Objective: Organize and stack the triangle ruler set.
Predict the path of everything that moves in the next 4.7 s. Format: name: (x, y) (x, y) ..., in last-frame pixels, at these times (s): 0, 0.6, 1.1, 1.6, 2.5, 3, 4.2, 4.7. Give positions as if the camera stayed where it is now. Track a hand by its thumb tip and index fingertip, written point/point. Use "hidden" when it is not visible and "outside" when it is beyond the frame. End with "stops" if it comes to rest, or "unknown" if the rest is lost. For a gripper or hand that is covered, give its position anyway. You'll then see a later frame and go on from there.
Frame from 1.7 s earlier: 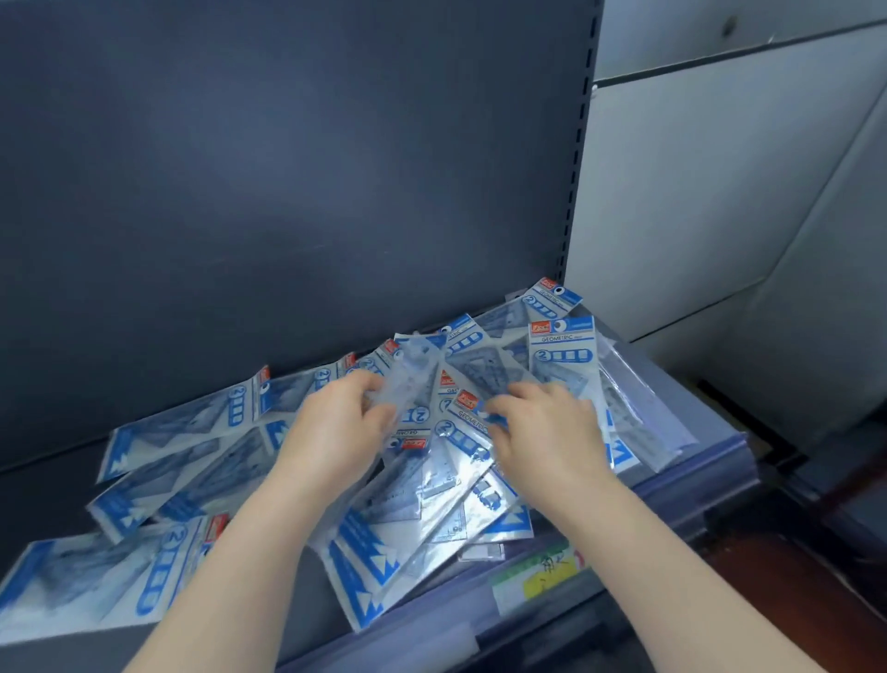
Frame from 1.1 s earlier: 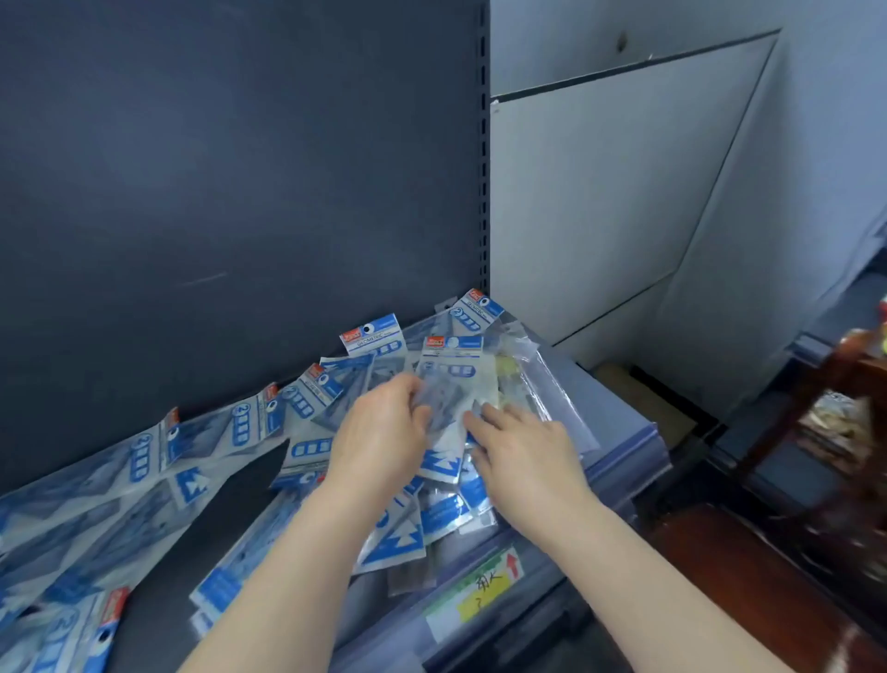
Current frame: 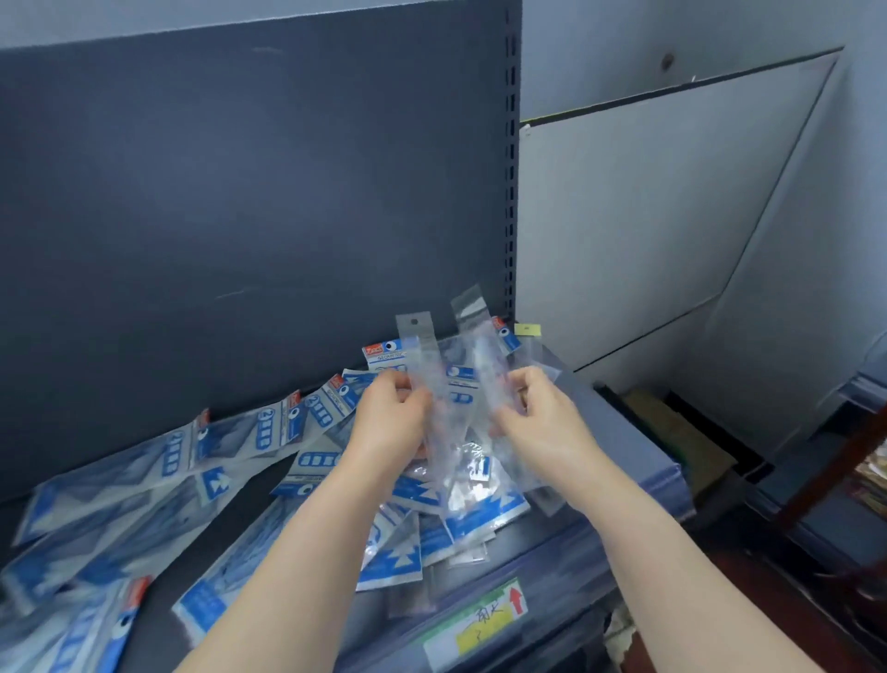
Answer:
clear sleeved ruler: (493, 386) outside outside outside hidden hidden hidden hidden
clear sleeved ruler: (434, 405) outside outside outside hidden hidden hidden hidden
yellow-label ruler: (534, 364) (534, 364) (534, 364) (534, 364) (543, 406) (572, 383) (491, 383) (451, 402)
yellow-label ruler: hidden hidden hidden hidden (484, 440) (496, 425) (414, 388) (452, 388)
pile of blue triangle ruler packs: (367, 465) (367, 465) (367, 465) (367, 465) (381, 449) (350, 461) stops
left hand: (422, 390)/(425, 388) outside outside (52, 594)/(73, 545) (427, 446)/(450, 422) (520, 469)/(531, 453) (420, 434)/(431, 424) (475, 426)/(468, 414)
right hand: (500, 405)/(499, 385) (24, 600)/(15, 578) outside (141, 573)/(133, 558) (553, 423)/(561, 392) (590, 413)/(586, 403) (496, 422)/(492, 408) (476, 421)/(458, 427)

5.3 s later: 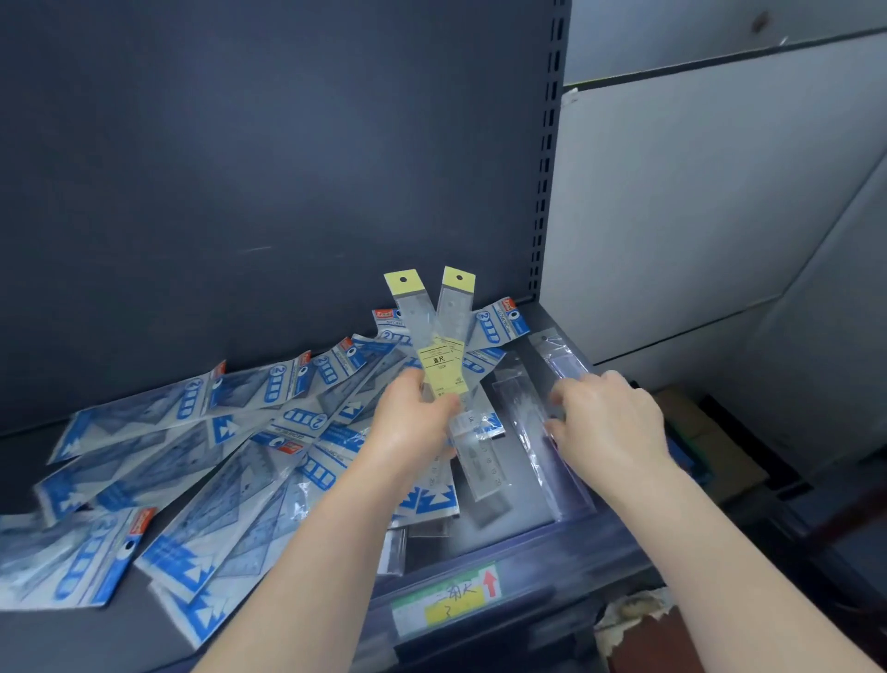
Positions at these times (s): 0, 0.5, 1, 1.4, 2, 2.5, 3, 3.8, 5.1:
yellow-label ruler: (443, 375) (463, 372) (482, 353) (489, 354) (182, 421) outside outside outside hidden
yellow-label ruler: (442, 361) (460, 361) (475, 344) (481, 346) (231, 388) outside outside outside hidden
bunch of clear sleeved rulers: (582, 395) (579, 397) (599, 392) (624, 381) (304, 394) outside outside outside hidden
pile of blue triangle ruler packs: (319, 430) (319, 430) (319, 430) (319, 430) (319, 430) (319, 430) hidden hidden (208, 481)
left hand: (452, 391)/(451, 371) (464, 389)/(463, 369) (477, 376)/(482, 355) (483, 379)/(486, 357) (254, 434)/(254, 409) outside outside outside (192, 540)/(237, 478)
right hand: (543, 409)/(556, 401) (533, 423)/(539, 409) (576, 397)/(613, 374) (629, 379)/(628, 360) (280, 411)/(291, 386) outside outside outside (208, 576)/(247, 503)

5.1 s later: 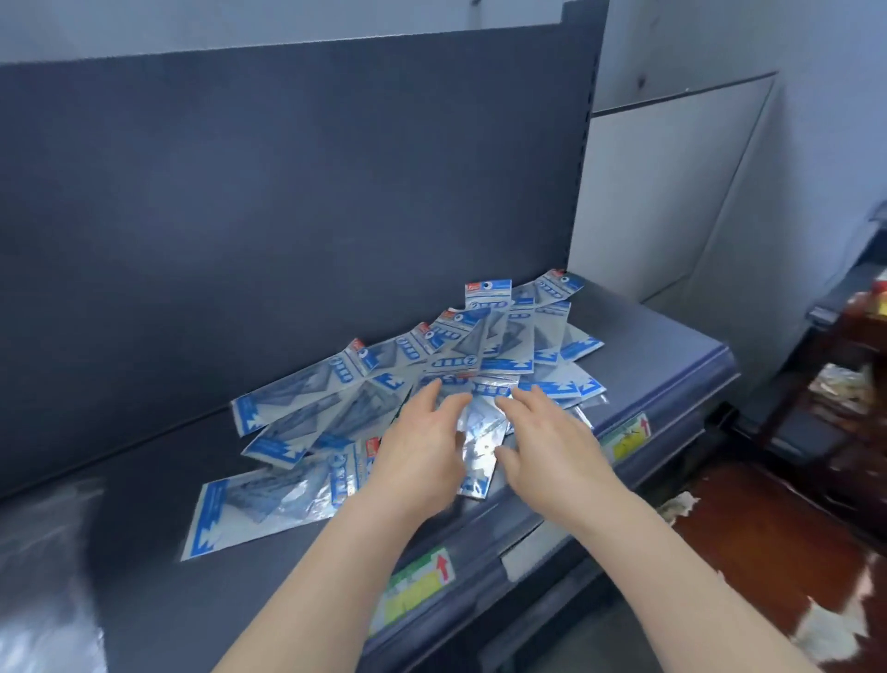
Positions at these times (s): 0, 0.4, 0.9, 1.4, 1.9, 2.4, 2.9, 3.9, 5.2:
pair of yellow-label rulers: hidden hidden hidden hidden hidden hidden (642, 376) (602, 354) (495, 438)
blue triangle ruler pack: (277, 502) (277, 502) (277, 502) (277, 502) (307, 490) (406, 414) (393, 408) stops
pile of blue triangle ruler packs: (471, 375) (480, 370) (485, 358) (545, 333) (573, 316) (565, 322) (557, 327) (526, 322) (539, 328)
left hand: (453, 430)/(466, 386) (447, 423)/(427, 354) (453, 421)/(412, 357) (534, 376)/(497, 326) (427, 407)/(361, 414) (469, 363)/(460, 350) (596, 368)/(582, 333) (545, 345)/(553, 335) (485, 471)/(457, 442)
right hand: (495, 435)/(494, 390) (521, 393)/(507, 360) (460, 394)/(446, 354) (539, 358)/(522, 328) (490, 382)/(468, 374) (546, 346)/(525, 344) (637, 354)/(613, 332) (637, 339)/(604, 341) (517, 426)/(492, 416)

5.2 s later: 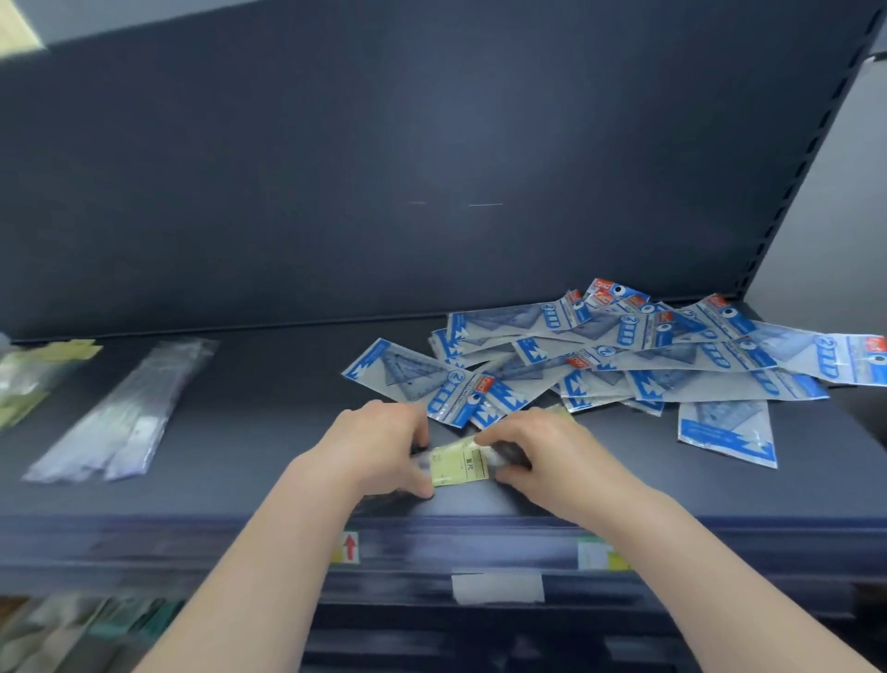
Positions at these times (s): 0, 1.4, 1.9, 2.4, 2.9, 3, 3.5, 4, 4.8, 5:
pair of yellow-label rulers: (460, 462) (125, 378) outside outside hidden hidden hidden hidden hidden hidden
blue triangle ruler pack: (416, 380) (416, 380) (416, 380) (416, 380) (411, 381) (421, 383) (344, 383) (310, 367) (321, 378) (304, 373)
blue triangle ruler pack: hidden hidden hidden hidden hidden hidden (492, 314) (451, 344) (470, 367) (468, 375)
left hand: (435, 487)/(425, 445) (137, 388)/(125, 381) outside (64, 381)/(77, 362) (324, 384)/(349, 362) (368, 386)/(400, 361) (335, 399)/(327, 373) (389, 364)/(372, 338) (339, 393)/(307, 369) (386, 368)/(362, 344)
right hand: (489, 463)/(469, 438) (144, 397)/(133, 353) (10, 423)/(22, 412) (61, 394)/(66, 394) (343, 406)/(348, 393) (390, 403)/(391, 391) (425, 385)/(412, 367) (426, 418)/(442, 411) (388, 403)/(386, 401) (458, 402)/(450, 395)

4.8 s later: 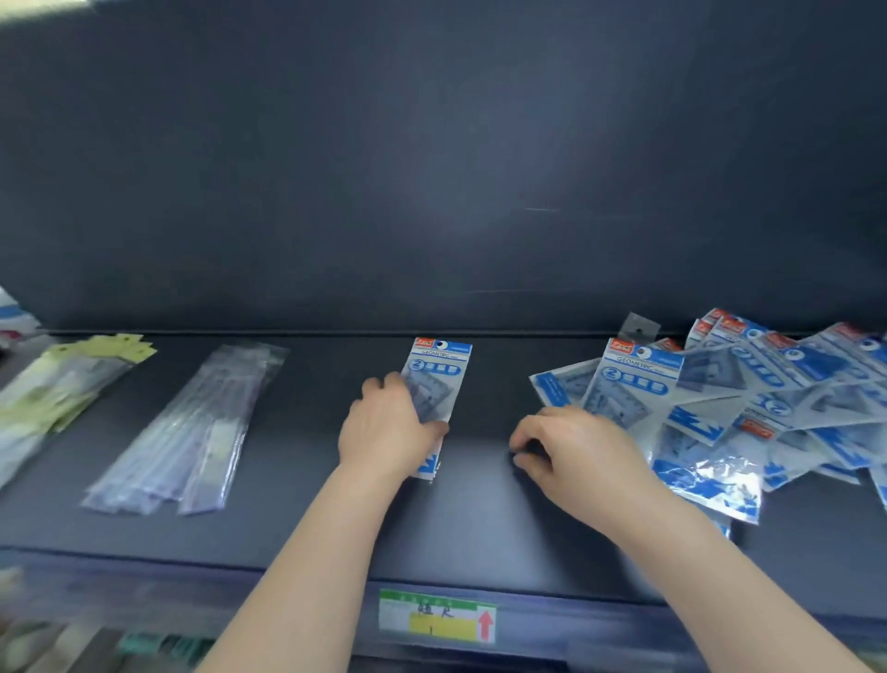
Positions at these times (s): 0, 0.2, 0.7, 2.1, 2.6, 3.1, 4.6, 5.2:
blue triangle ruler pack: (427, 405) (415, 404) (389, 402) stops
blue triangle ruler pack: (621, 409) (618, 418) (611, 395) (452, 401) (409, 399) stops
blue triangle ruler pack: hidden hidden (713, 483) (628, 436) (611, 427) (619, 384) (421, 395) (421, 395)
blue triangle ruler pack: hidden hidden hidden (727, 408) (713, 408) (727, 445) (442, 395) (442, 395)
blue triangle ruler pack: hidden hidden hidden (613, 378) (613, 378) hidden (614, 401) (621, 403)
clear sleeved ruler: (638, 330) (638, 330) hidden hidden hidden hidden hidden (653, 435)
left hand: (442, 422)/(400, 390) (507, 400)/(472, 368) (601, 412)/(579, 410) (432, 397)/(417, 368) (616, 444)/(582, 416) (616, 378)/(606, 373) (594, 410)/(566, 368) (628, 418)/(600, 379)
right hand: (515, 443)/(508, 439) (596, 447)/(586, 438) (713, 486)/(704, 467) (584, 442)/(568, 427) (685, 455)/(686, 453) (704, 433)/(732, 392) (595, 464)/(586, 457) (666, 455)/(668, 434)

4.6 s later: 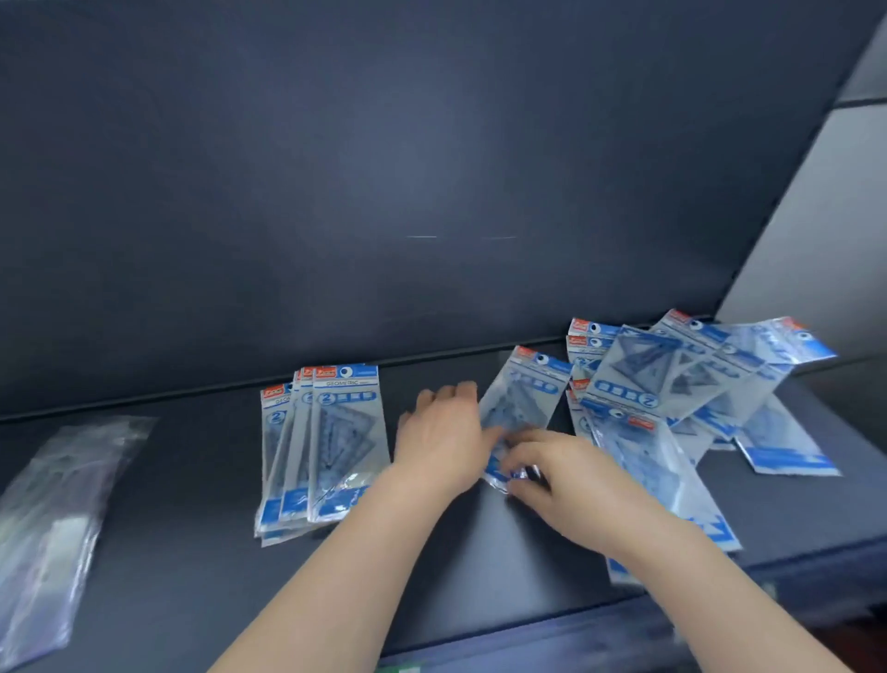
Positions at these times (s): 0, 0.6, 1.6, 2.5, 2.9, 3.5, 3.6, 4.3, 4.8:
blue triangle ruler pack: (517, 413) (525, 413) (524, 413) (524, 413) (520, 411) (517, 427) (517, 427) (486, 401) (525, 416)
clear sleeved ruler: hidden (555, 439) (434, 380) (83, 536) (83, 536) hidden hidden hidden hidden
blue triangle ruler pack: (638, 369) (638, 369) (638, 369) (638, 369) (638, 369) (638, 369) (643, 369) (606, 404) (596, 416)
blue triangle ruler pack: (654, 475) (654, 475) (654, 475) (654, 475) (654, 475) (635, 469) (622, 472) stops
left hand: (500, 426)/(469, 388) (531, 427)/(502, 393) (429, 392)/(434, 406) (201, 468)/(199, 439) (422, 427)/(418, 395) (543, 443)/(495, 398) (548, 432)/(496, 397) (528, 405)/(488, 395) (566, 413)/(531, 404)
right hand: (506, 481)/(498, 475) (568, 458)/(568, 436) (449, 418)/(466, 428) (237, 480)/(235, 467) (497, 465)/(484, 435) (646, 430)/(669, 420) (679, 415)/(667, 384) (620, 389)/(603, 358) (619, 413)/(612, 369)

